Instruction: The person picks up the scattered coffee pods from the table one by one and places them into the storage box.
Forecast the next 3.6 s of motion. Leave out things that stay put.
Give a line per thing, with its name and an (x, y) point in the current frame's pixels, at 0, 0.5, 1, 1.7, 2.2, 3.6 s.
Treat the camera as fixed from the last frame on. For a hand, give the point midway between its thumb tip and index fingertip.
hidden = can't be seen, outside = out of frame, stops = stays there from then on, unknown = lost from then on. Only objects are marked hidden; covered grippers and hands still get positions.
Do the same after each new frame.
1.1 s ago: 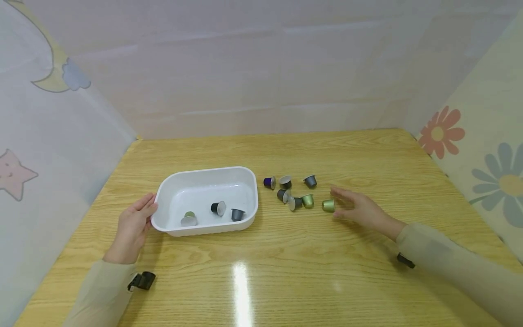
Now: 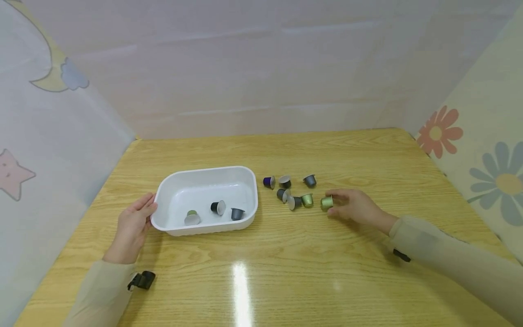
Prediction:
green coffee pod: (327, 203) (322, 196) (314, 191) (298, 184) (284, 178) (247, 174)
right hand: (332, 203) (329, 196) (320, 190) (304, 183) (289, 177) (252, 174)

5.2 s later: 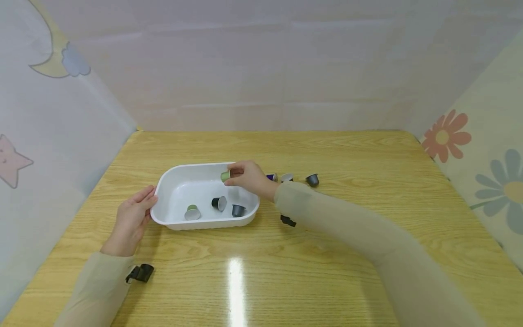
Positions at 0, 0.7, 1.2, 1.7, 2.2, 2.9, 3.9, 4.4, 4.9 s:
green coffee pod: (226, 176) (219, 191) stops
right hand: (229, 176) (231, 173) (260, 169) (280, 167) (295, 170) (303, 174) (314, 194) (311, 199) (310, 203)

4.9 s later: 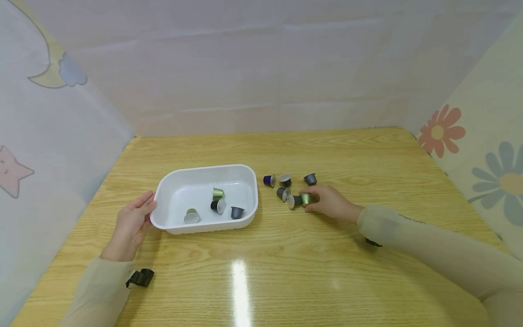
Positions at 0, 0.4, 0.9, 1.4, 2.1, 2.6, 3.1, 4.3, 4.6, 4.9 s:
green coffee pod: (306, 199) (306, 193) (301, 188) (290, 183) (272, 177) (263, 173) (255, 175) (235, 173) (230, 174) (221, 176)
right hand: (308, 202) (307, 196) (302, 190) (291, 184) (272, 178) (262, 175) (254, 176) (234, 175) (229, 175) (219, 177)

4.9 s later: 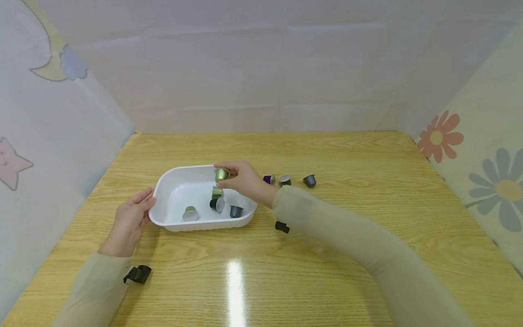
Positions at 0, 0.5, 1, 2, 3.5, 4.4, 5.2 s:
green coffee pod: (221, 174) (211, 183) (207, 191) (203, 215) stops
right hand: (220, 176) (208, 185) (204, 193) (223, 189) (297, 189) (300, 198) (299, 203)

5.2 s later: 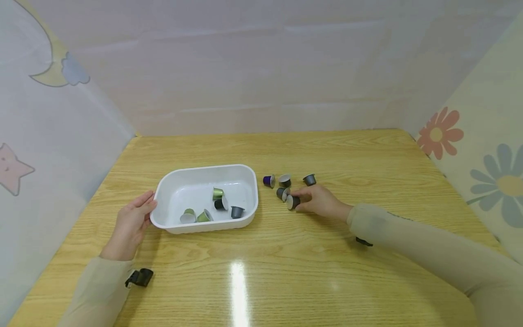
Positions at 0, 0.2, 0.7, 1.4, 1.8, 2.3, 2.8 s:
dark gray coffee pod: (293, 202) (293, 202) (295, 197) (294, 187) (289, 183) (279, 179) (270, 177)
right hand: (299, 202) (299, 202) (301, 197) (300, 188) (296, 184) (288, 181) (277, 177)

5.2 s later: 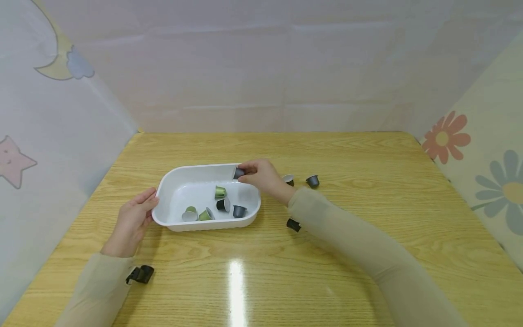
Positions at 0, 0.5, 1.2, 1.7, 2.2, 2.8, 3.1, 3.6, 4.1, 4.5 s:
dark gray coffee pod: (239, 173) (238, 193) stops
right hand: (242, 175) (241, 175) (270, 173) (284, 177) (288, 188) (287, 192) (288, 196) (287, 196) (282, 197) (279, 199)

